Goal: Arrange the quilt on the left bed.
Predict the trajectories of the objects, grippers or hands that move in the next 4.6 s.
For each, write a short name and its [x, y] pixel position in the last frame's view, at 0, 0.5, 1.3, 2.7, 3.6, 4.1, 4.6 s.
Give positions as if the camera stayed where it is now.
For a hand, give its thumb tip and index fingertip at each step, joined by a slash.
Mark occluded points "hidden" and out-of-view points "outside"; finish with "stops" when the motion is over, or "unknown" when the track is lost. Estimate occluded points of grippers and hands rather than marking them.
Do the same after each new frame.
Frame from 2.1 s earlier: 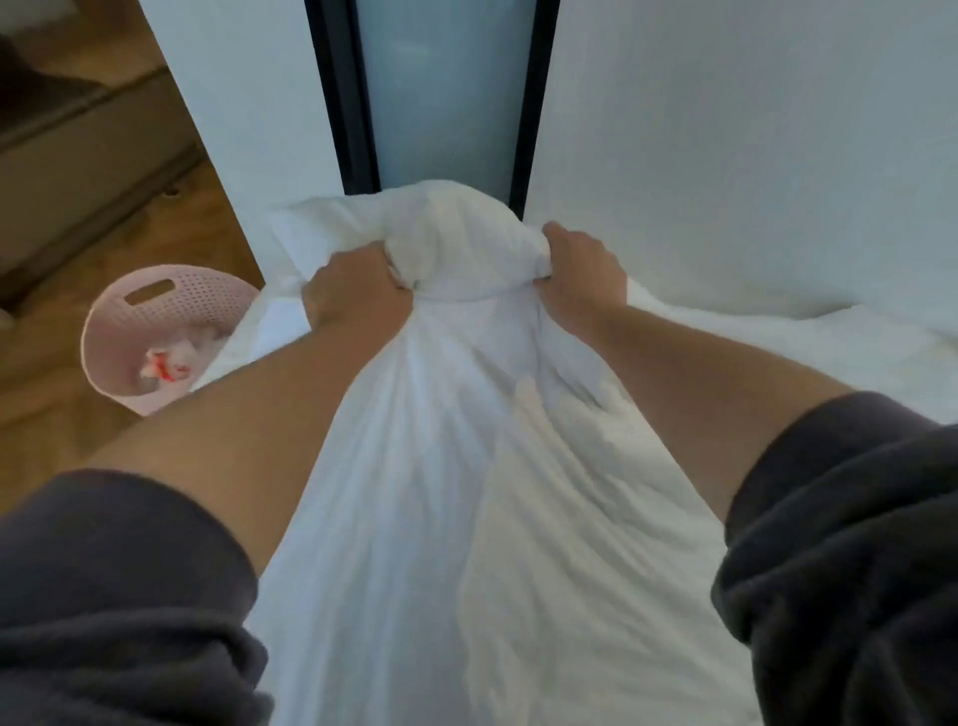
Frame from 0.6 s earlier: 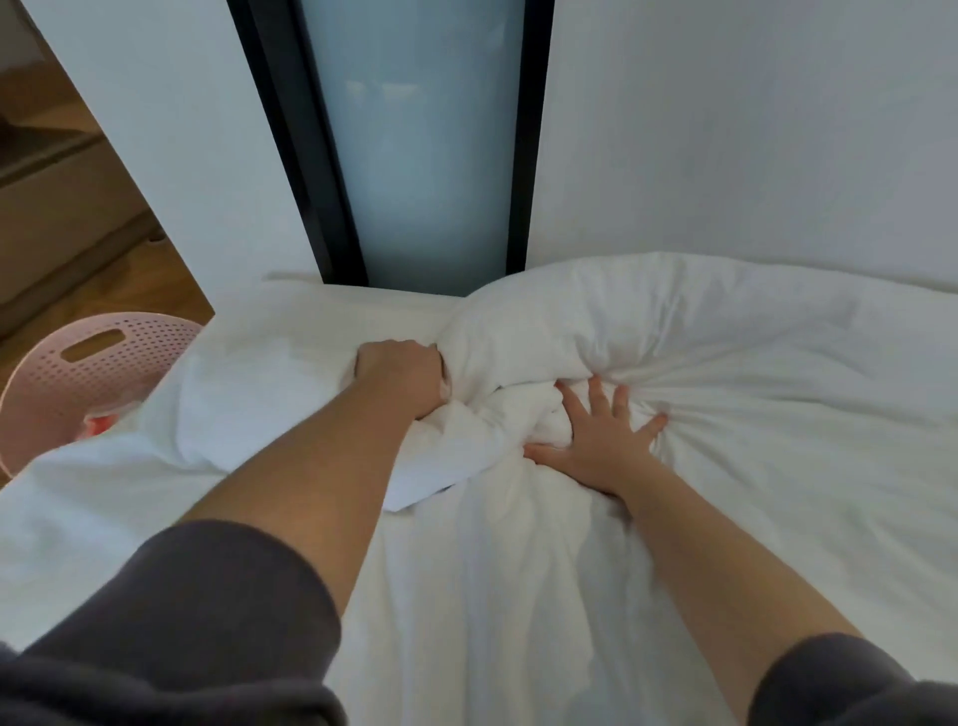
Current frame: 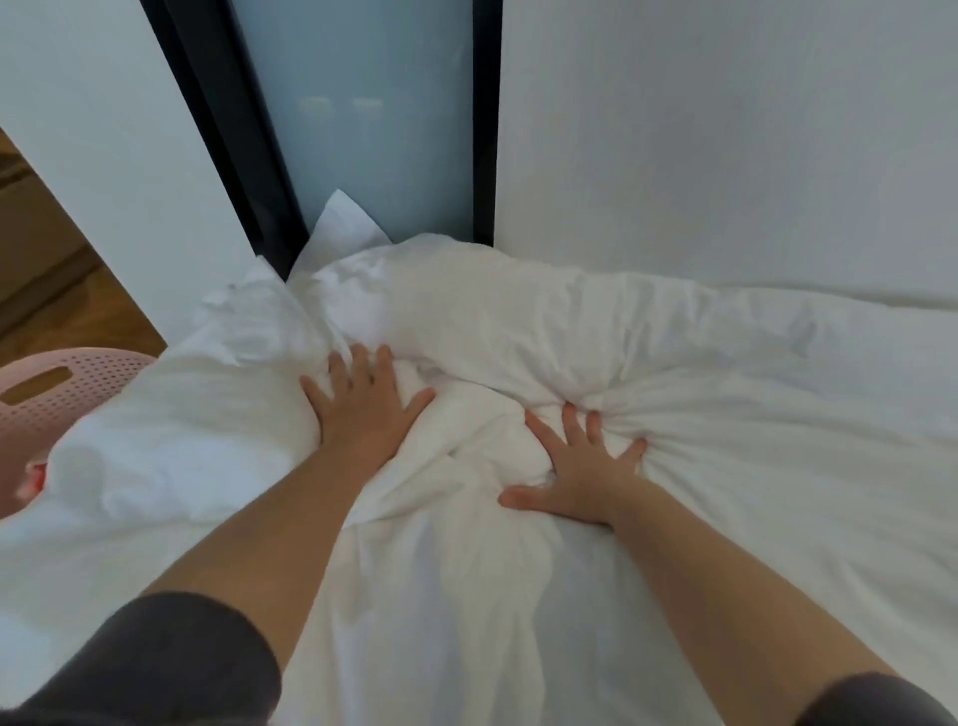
white quilt: [524, 516] [529, 539] outside hidden hidden hidden outside
left hand: [427, 385]/[377, 349] [456, 447]/[428, 398] outside unknown
right hand: [500, 498]/[528, 411] [499, 490]/[529, 413] outside unknown

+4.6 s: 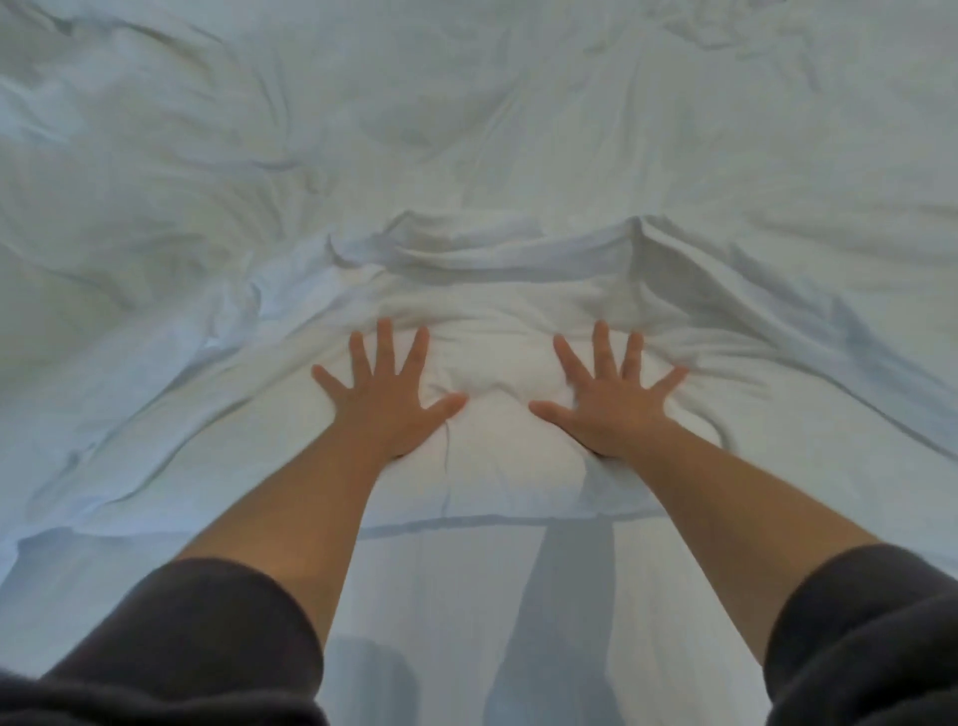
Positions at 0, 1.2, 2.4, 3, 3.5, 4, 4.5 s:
white quilt: [486, 240] [256, 377] [65, 500] [118, 361] [76, 393] [6, 499] outside
left hand: [462, 391]/[421, 326] [135, 552]/[167, 531] outside outside outside outside outside
right hand: [533, 402]/[562, 336] [380, 564]/[375, 553] [28, 706]/[102, 677] [85, 536]/[119, 443] outside outside outside

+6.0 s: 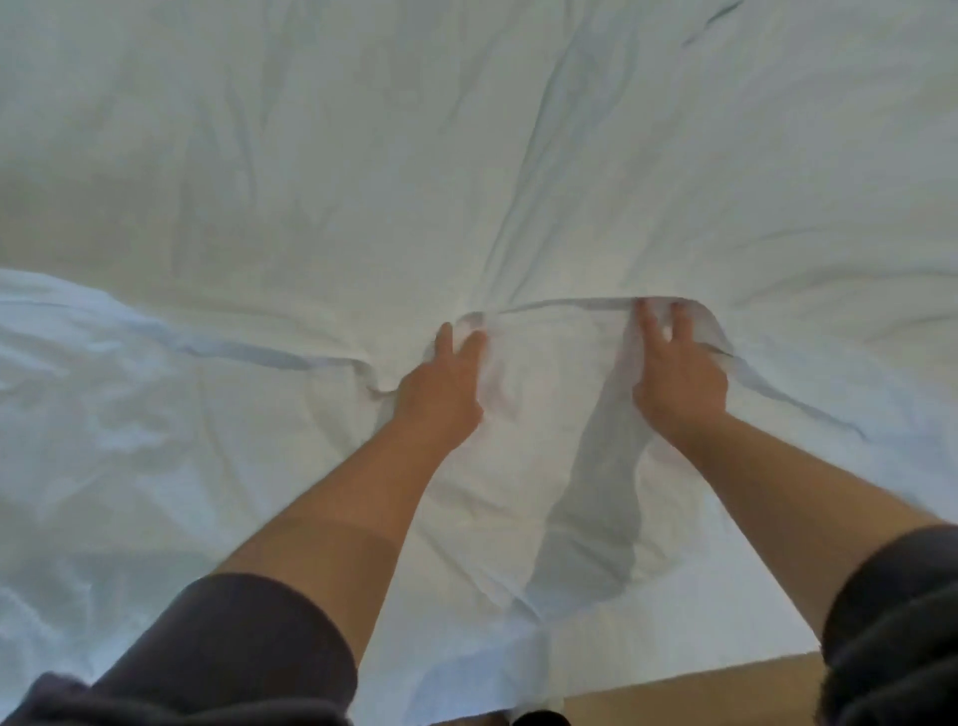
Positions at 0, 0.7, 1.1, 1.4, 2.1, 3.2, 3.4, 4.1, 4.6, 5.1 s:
white quilt: [464, 277] [662, 224] [825, 238] outside outside outside outside outside outside outside
left hand: [465, 390]/[477, 326] [566, 260]/[530, 195] [825, 455]/[818, 388] [943, 447]/outside outside outside outside/[939, 236] outside outside outside
right hand: [653, 373]/[640, 302] [907, 275]/[916, 232] [957, 504]/outside outside outside outside outside outside outside outside

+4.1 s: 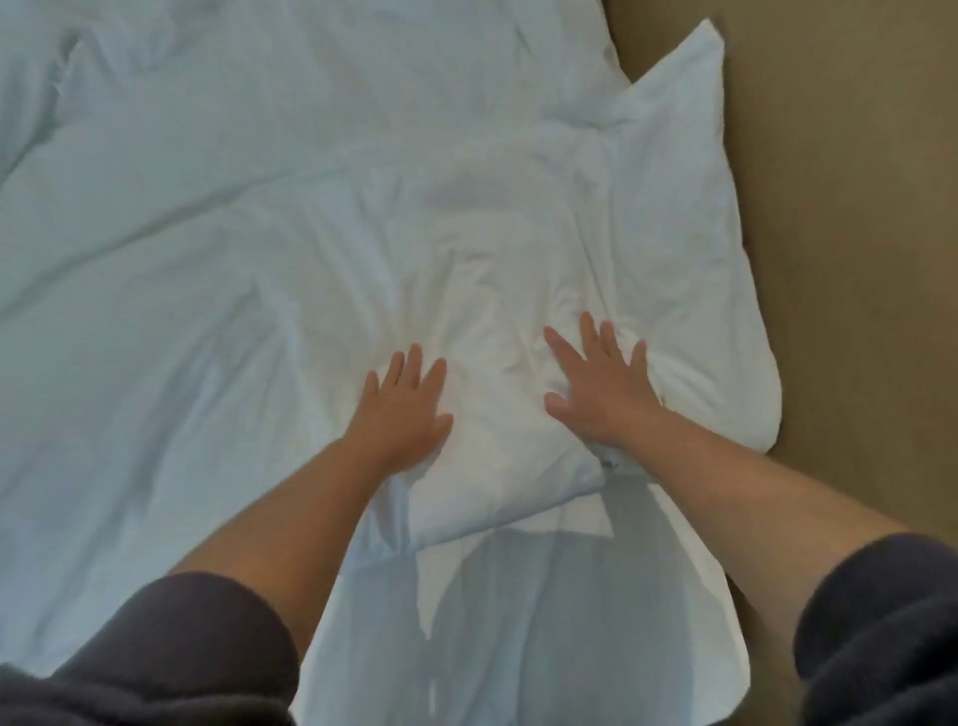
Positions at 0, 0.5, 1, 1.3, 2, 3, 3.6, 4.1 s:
white quilt: [374, 247] [392, 330] [377, 415] [217, 389] outside [27, 456] [205, 504] [413, 459]
left hand: [448, 413]/[435, 356] [405, 514]/[421, 499] [426, 720]/[449, 643] [124, 631]/[164, 589] outside outside/[34, 653] outside/[130, 671] outside/[486, 626]
right hand: [543, 398]/[547, 331] [657, 445]/[639, 437] outside/[668, 651] [439, 600]/[444, 547] [131, 410]/[151, 403] outside/[225, 629] outside/[344, 644] [760, 660]/[754, 689]

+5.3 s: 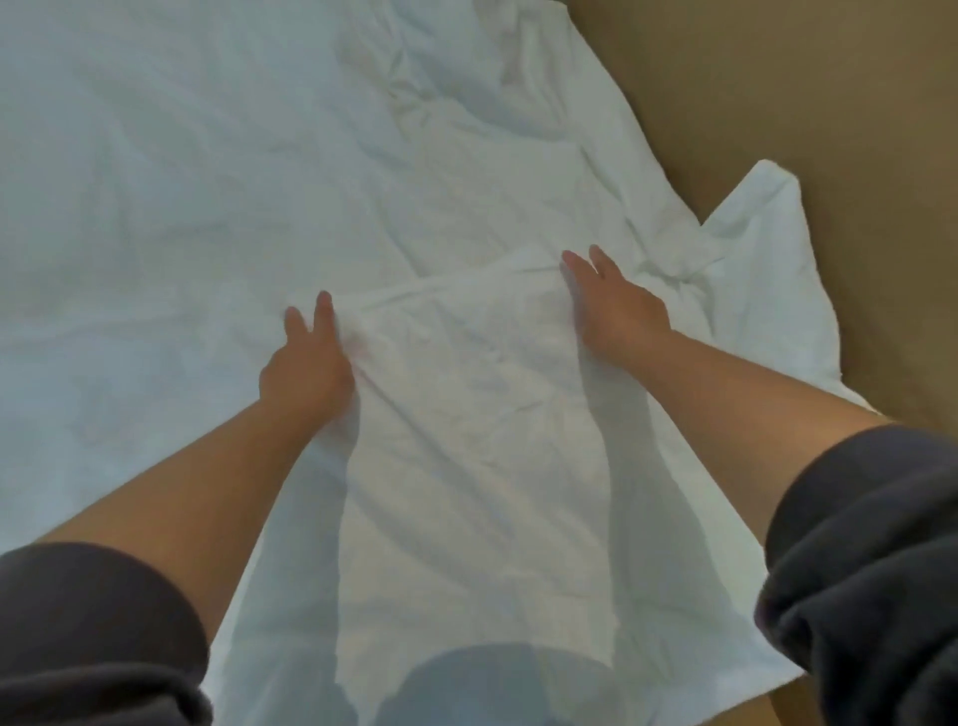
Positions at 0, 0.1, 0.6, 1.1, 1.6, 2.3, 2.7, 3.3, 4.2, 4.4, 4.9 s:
white quilt: [404, 322] [405, 315] [373, 325] outside outside outside outside outside outside outside outside
left hand: [328, 351]/[322, 296] [331, 355]/[325, 334] [373, 362]/[344, 308] outside outside outside outside outside outside outside outside
right hand: [595, 305]/[569, 252] [560, 326]/[542, 302] [487, 343]/[507, 304] [33, 445]/[59, 385] outside outside outside outside outside outside outside

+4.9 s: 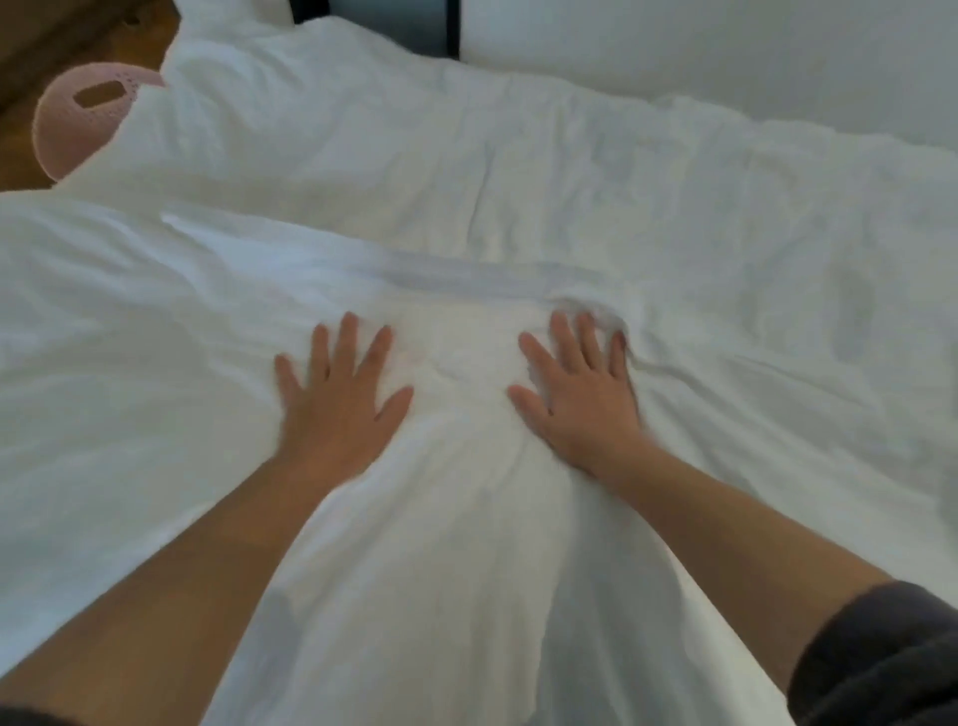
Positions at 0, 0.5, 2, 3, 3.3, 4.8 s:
white quilt: [501, 359] [658, 384] [884, 397] outside outside outside
left hand: [398, 382]/[372, 323] [660, 407]/[654, 336] [768, 391]/[747, 345] outside outside outside
right hand: [515, 384]/[528, 330] [745, 412]/[761, 381] outside outside outside outside

